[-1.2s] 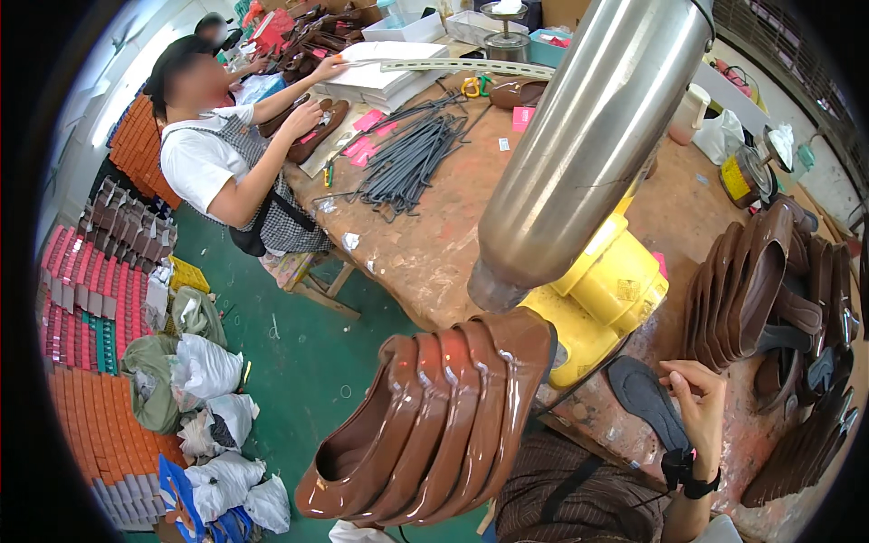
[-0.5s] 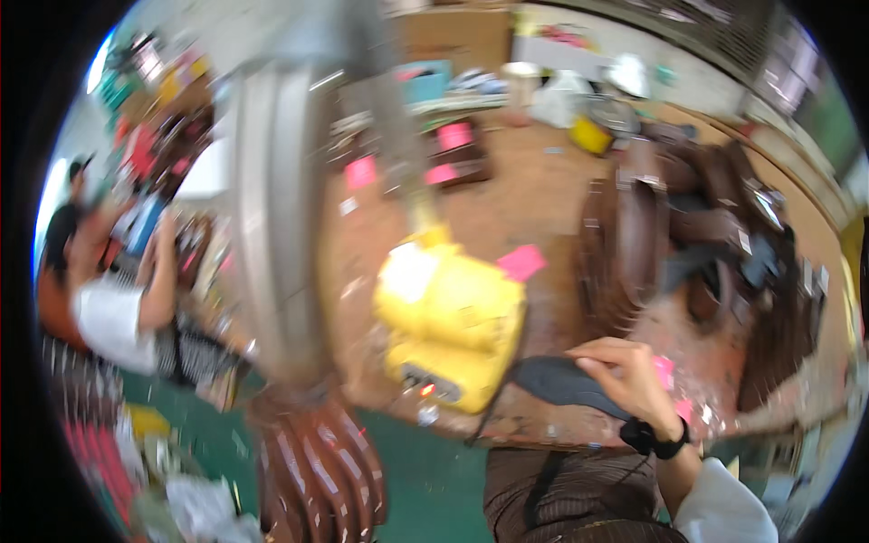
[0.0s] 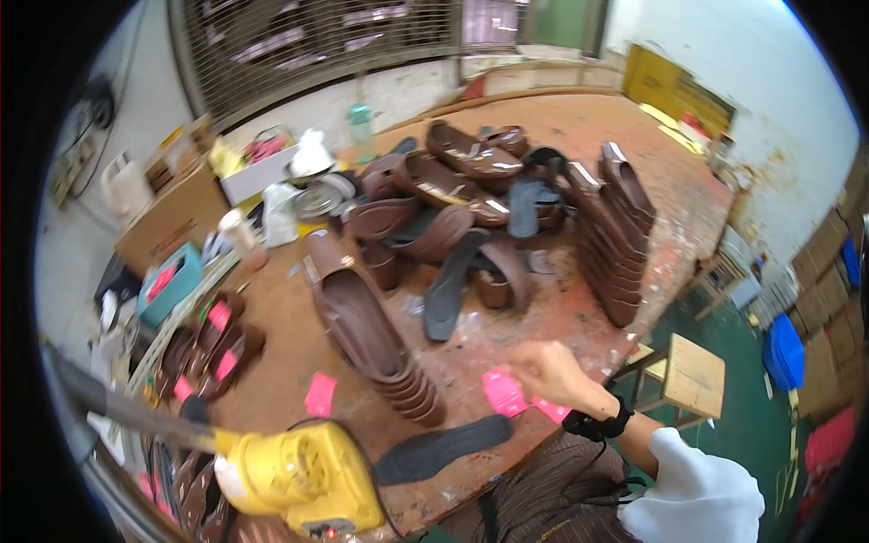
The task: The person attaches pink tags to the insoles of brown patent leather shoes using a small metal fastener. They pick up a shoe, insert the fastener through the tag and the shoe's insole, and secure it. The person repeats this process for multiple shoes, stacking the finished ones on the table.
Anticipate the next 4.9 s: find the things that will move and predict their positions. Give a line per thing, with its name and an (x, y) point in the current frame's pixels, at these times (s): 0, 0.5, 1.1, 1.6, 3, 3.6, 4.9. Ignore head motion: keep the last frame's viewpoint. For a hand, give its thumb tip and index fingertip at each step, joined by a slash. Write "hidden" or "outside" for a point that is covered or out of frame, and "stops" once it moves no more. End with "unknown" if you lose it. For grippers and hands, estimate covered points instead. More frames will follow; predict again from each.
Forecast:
stack of brown patent leather shoes: (210, 505) hidden hidden (220, 523) stops
stack of brown patent leather shoes: (606, 251) (609, 244) (608, 253) (546, 266) outside outside outside
left hand: outside/(239, 525) outside/(391, 542) (444, 518)/(399, 520) (467, 436)/(517, 415) outside outside outside
right hand: (508, 370)/(503, 359) (613, 283)/(647, 255) (600, 307)/(646, 283) (618, 359)/(651, 286) (445, 525)/(430, 520) (434, 523)/(409, 519) outside

